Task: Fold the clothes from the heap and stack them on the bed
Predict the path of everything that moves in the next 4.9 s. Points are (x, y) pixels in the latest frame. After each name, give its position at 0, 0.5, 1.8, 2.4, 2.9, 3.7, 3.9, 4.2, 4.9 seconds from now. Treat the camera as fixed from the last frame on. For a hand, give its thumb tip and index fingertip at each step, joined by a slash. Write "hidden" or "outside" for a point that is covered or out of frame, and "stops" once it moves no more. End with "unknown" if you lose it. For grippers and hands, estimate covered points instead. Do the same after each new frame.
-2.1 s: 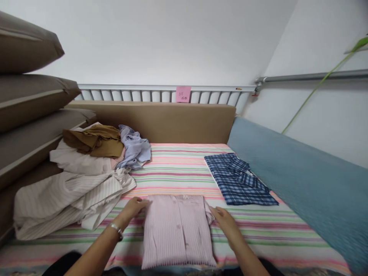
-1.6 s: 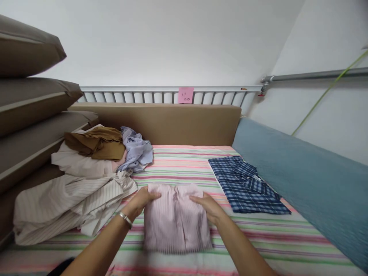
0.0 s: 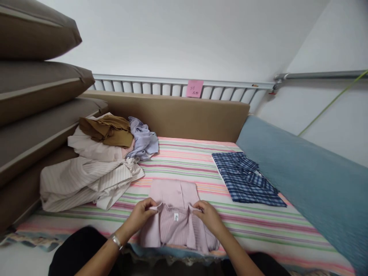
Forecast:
pink striped button-up shirt: (175, 215) (175, 213) (179, 189) (180, 189) (180, 189) (180, 191) (180, 191) (180, 194) (180, 196)
left hand: (156, 209)/(156, 209) (154, 205)/(153, 197) (146, 216)/(147, 217) (188, 222)/(197, 206) (209, 247)/(206, 219) (163, 193)/(164, 194) (167, 204)/(167, 203) (164, 186)/(168, 186) (169, 169)/(170, 170)
right hand: (196, 211)/(194, 209) (193, 206)/(193, 204) (211, 214)/(207, 211) (208, 203)/(207, 204) (209, 207)/(205, 203) (201, 209)/(199, 211) (199, 210)/(196, 214) (199, 185)/(194, 184) (191, 168)/(186, 169)

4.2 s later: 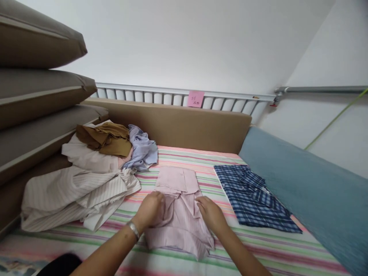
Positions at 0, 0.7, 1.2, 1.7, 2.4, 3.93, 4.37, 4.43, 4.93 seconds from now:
pink striped button-up shirt: (179, 212) (179, 215) (180, 215) (182, 215) (180, 222) (182, 215) (247, 219) (249, 199) (250, 188)
left hand: (162, 203)/(165, 203) (168, 182)/(168, 183) (170, 177)/(169, 180) (166, 193)/(165, 197) (162, 258)/(166, 247) unknown
right hand: (200, 204)/(195, 202) (192, 182)/(187, 183) (190, 188)/(186, 184) (201, 199)/(195, 200) (203, 253)/(195, 247) (211, 230)/(207, 216) (293, 204)/(283, 197) (296, 188)/(292, 184) (277, 196)/(280, 195)

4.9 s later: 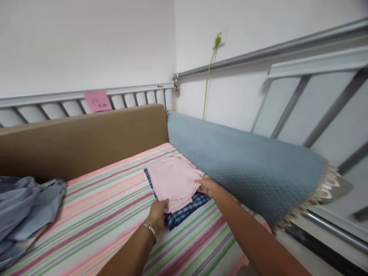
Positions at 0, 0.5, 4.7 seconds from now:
pink striped button-up shirt: (174, 181) (178, 186) (160, 213)
left hand: (170, 197)/(170, 192) (173, 208)/(171, 203) unknown
right hand: (192, 177)/(195, 173) (199, 183)/(198, 179) outside

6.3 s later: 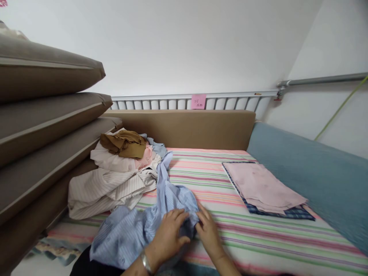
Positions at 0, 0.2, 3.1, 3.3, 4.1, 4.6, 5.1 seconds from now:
light blue striped shirt: (152, 222) (150, 223) (187, 156) (189, 106) (187, 197) (187, 207) hidden
left hand: (188, 244)/(190, 218) (179, 233)/(186, 227) (149, 107)/(144, 114) (143, 76)/(136, 85) (158, 227)/(162, 229) (150, 190)/(153, 180) unknown
right hand: (199, 222)/(191, 212) (188, 232)/(179, 225) (227, 93)/(236, 101) (258, 44)/(258, 62) (232, 225)/(227, 223) (213, 222)/(208, 212) (192, 224)/(189, 211)

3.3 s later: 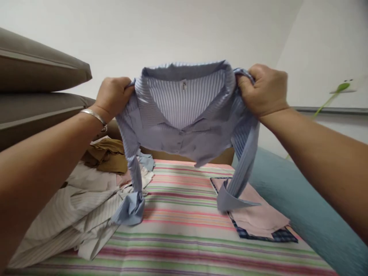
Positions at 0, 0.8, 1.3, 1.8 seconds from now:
light blue striped shirt: (184, 123) (175, 223) (175, 236) hidden
left hand: (135, 85)/(126, 94) (138, 269)/(143, 271) (132, 215)/(136, 202) unknown
right hand: (257, 72)/(252, 88) (226, 259)/(219, 255) (205, 257)/(199, 243) (181, 258)/(177, 240)

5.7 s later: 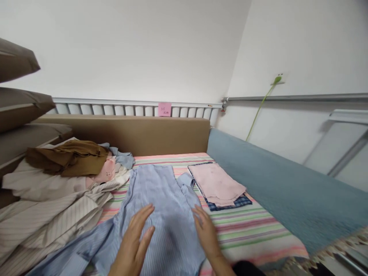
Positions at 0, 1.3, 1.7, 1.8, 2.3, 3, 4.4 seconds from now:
light blue striped shirt: (158, 219) (159, 223) (161, 228) (161, 229) (157, 230) (153, 211) (156, 233)
left hand: (148, 230)/(150, 214) (143, 229)/(141, 215) (142, 228)/(141, 214) (142, 238)/(143, 222) (146, 259)/(155, 257) (159, 245)/(165, 242) outside
right hand: (195, 218)/(190, 212) (238, 182)/(247, 193) unknown

